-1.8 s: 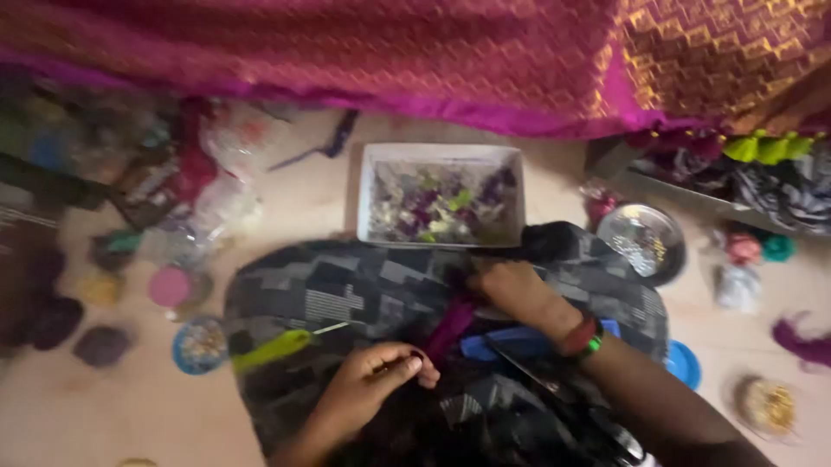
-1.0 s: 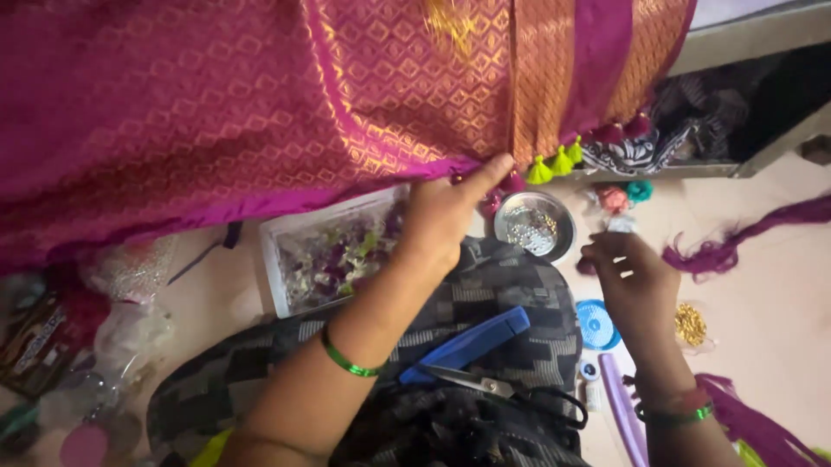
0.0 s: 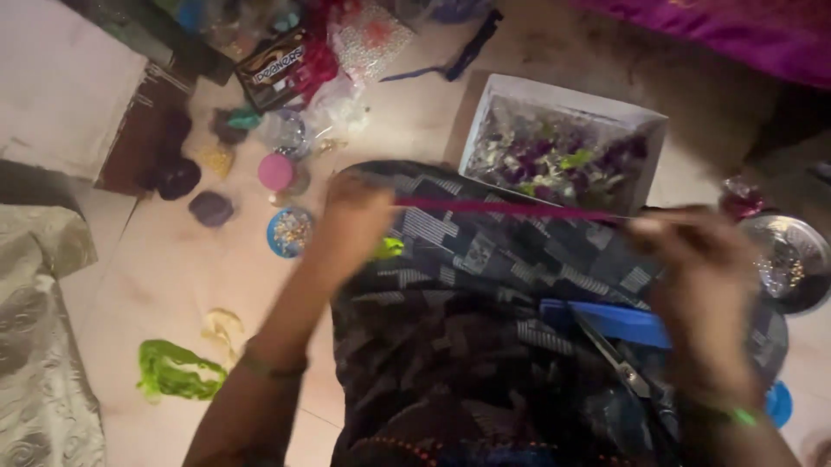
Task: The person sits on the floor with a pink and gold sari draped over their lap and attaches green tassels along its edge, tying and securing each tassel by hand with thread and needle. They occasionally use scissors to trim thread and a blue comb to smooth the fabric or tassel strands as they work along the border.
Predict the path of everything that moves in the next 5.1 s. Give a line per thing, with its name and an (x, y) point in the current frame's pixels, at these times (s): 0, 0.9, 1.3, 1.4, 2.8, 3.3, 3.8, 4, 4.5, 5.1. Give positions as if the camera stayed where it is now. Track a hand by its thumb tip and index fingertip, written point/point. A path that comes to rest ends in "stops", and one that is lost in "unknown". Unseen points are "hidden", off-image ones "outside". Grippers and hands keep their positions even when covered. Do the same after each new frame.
magenta thread bundle with needle: (500, 208) (385, 234) stops
green thread bundle with needle: (387, 246) (652, 271) (800, 284) outside (740, 343) (800, 365) outside outside outside outside
blue comb: (608, 322) (617, 329) outside outside (778, 356) (653, 384) stops
left hand: (393, 212)/(381, 206) (481, 184)/(478, 182) (762, 243)/(761, 233) outside (668, 327)/(661, 331) (696, 351)/(691, 350) (716, 347)/(713, 340) (818, 259)/(818, 206) (828, 258)/outside outside/(823, 256)
right hand: (639, 226)/(639, 226) (674, 377)/(676, 355) outside outside (758, 433)/(772, 422) (738, 440)/(751, 420) outside outside (822, 275)/(804, 270) (827, 274)/outside

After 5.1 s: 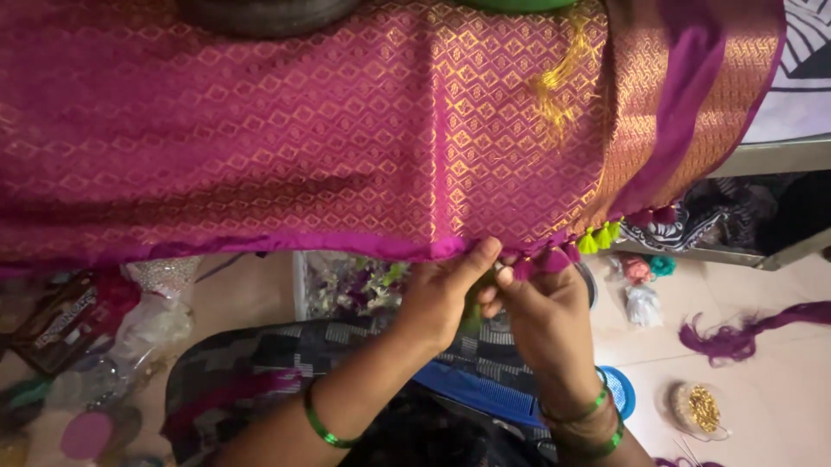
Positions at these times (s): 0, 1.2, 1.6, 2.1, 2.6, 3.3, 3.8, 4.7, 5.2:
green thread bundle with needle: (475, 311) (537, 220) (510, 277) (489, 268) (472, 275) (472, 277) (469, 264) (481, 277) (477, 279)
blue comb: (480, 390) (480, 390) (480, 390) (480, 390) (445, 382) (563, 319) (551, 297) (434, 381) (434, 381)
left hand: (488, 245)/(499, 263) (482, 238)/(490, 234) (506, 272)/(512, 259) (477, 263)/(480, 258) (486, 225)/(485, 212) (484, 235)/(498, 254) (480, 236)/(491, 253) (481, 251)/(486, 257) (489, 252)/(495, 248)
right hand: (505, 272)/(503, 258) (660, 166)/(677, 185) (516, 368)/(503, 349) (504, 239)/(495, 222) (473, 396)/(463, 373) (549, 305)/(517, 304) (540, 302)/(523, 286) (501, 256)/(476, 264) (568, 196)/(583, 192)

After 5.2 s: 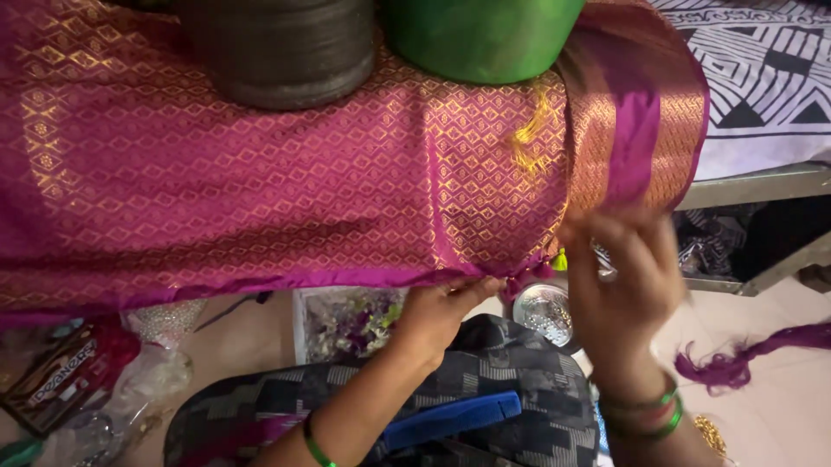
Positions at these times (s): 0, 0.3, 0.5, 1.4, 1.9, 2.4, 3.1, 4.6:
green thread bundle with needle: (484, 310) (482, 312) (485, 316) (488, 305) (486, 295) (490, 297) (474, 305) (447, 310)
thin gold thread strand: hidden hidden hidden (507, 233) (502, 272) (496, 319) (478, 334) (472, 279)
left hand: (495, 284)/(499, 280) (492, 281)/(491, 287) (498, 289)/(496, 293) (485, 274)/(500, 282) (482, 273)/(495, 277) (486, 277)/(500, 283) (486, 273)/(486, 287) (462, 280)/(468, 279)
right hand: (567, 229)/(580, 225) (536, 207)/(537, 201) (511, 323)/(512, 320) (565, 337)/(561, 348) (590, 309)/(588, 297) (500, 326)/(518, 308) (501, 342)/(500, 324) (488, 286)/(483, 270)

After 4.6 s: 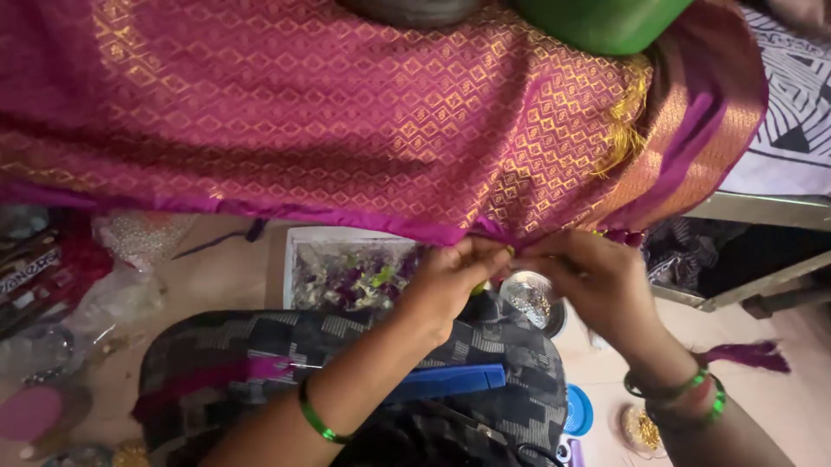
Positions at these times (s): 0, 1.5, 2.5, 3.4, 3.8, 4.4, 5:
green thread bundle with needle: (480, 284) hidden (525, 263) hidden hidden (539, 266) (546, 277)
thin gold thread strand: (517, 258) (504, 244) (523, 252) (553, 254) (552, 257) (550, 263) (553, 268)
left hand: (502, 257)/(507, 258) (509, 262)/(517, 251) (524, 259)/(513, 250) (556, 269)/(549, 264) (539, 264)/(531, 264) (534, 285)/(533, 282) (547, 253)/(561, 232)
right hand: (532, 268)/(530, 251) (533, 248)/(514, 238) (538, 258)/(532, 260) (572, 267)/(576, 251) (561, 266)/(564, 248) (567, 246)/(576, 240) (555, 279)/(558, 270)

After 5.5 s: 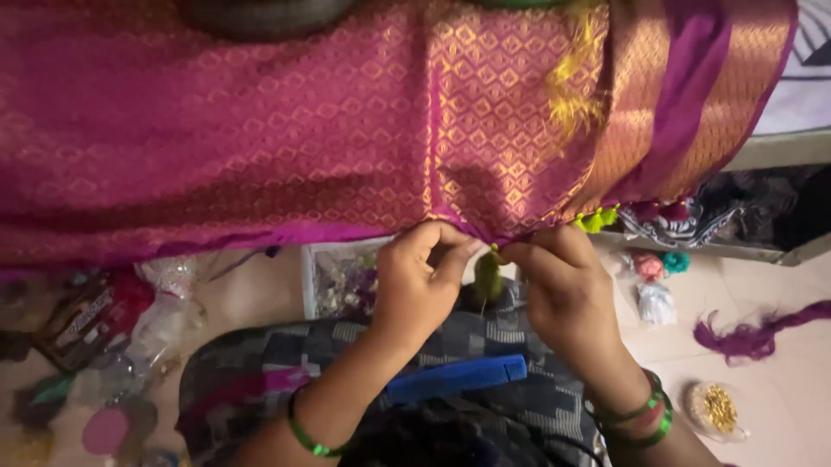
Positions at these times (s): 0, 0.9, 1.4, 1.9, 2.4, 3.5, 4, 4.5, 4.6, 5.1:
green thread bundle with needle: (488, 275) (485, 279) (497, 256) (506, 265) (484, 257) (476, 231) (483, 231) (466, 250) (468, 252) (463, 264)
black-handled scissors: hidden hidden hidden hidden hidden (586, 407) (585, 327) (626, 305) (620, 296) (592, 265)
thin gold thread strand: (495, 250) (497, 254) (498, 257) (519, 269) (494, 258) (474, 235) hidden hidden hidden hidden
left hand: (468, 238)/(466, 241) (486, 261)/(488, 259) (497, 268)/(490, 267) (503, 275)/(493, 272) (469, 253)/(468, 254) (463, 244)/(456, 247) (469, 238)/(462, 243) (479, 231)/(480, 228) (473, 240)/(483, 240) (466, 240)/(475, 242)
right hand: (528, 267)/(505, 253) (497, 262)/(490, 250) (512, 263)/(508, 247) (529, 279)/(531, 274) (528, 272)/(527, 269) outside/(596, 454) (611, 404)/(621, 392) (646, 372)/(660, 331) (637, 358)/(653, 306) (605, 318)/(611, 281)

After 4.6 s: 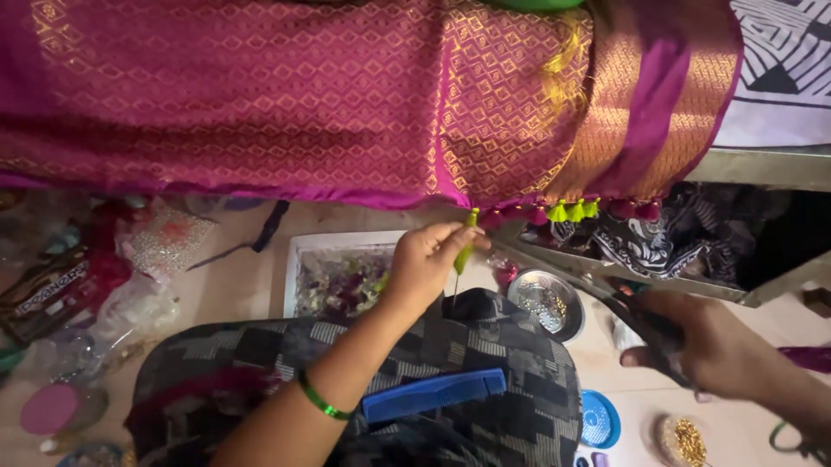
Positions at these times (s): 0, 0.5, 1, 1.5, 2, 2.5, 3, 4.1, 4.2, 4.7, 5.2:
green thread bundle with needle: (465, 246) (459, 258) (438, 283) (448, 287) (521, 304) (537, 310) (523, 311) (466, 272) (464, 276) (448, 276) (451, 271)
black-handled scissors: (605, 298) (580, 265) (521, 344) (467, 416) (467, 416) (467, 416) (467, 416) hidden hidden hidden hidden
left hand: (470, 234)/(480, 237) (464, 234)/(472, 237) (429, 262)/(444, 264) (428, 266)/(431, 245) (377, 236)/(380, 232) (405, 279)/(411, 289) (374, 258)/(380, 260) (456, 245)/(462, 242) (456, 245)/(462, 239) (456, 241)/(467, 253) (464, 238)/(473, 241)
right hand: (619, 359)/(635, 312) (591, 317)/(597, 285) (522, 445)/(501, 427) (471, 274)/(463, 266) (531, 293)/(531, 282) (541, 303)/(544, 297) (540, 308)/(541, 300) (488, 260)/(484, 255) (490, 262)/(482, 257) (473, 260)/(468, 246) (516, 268)/(508, 267)

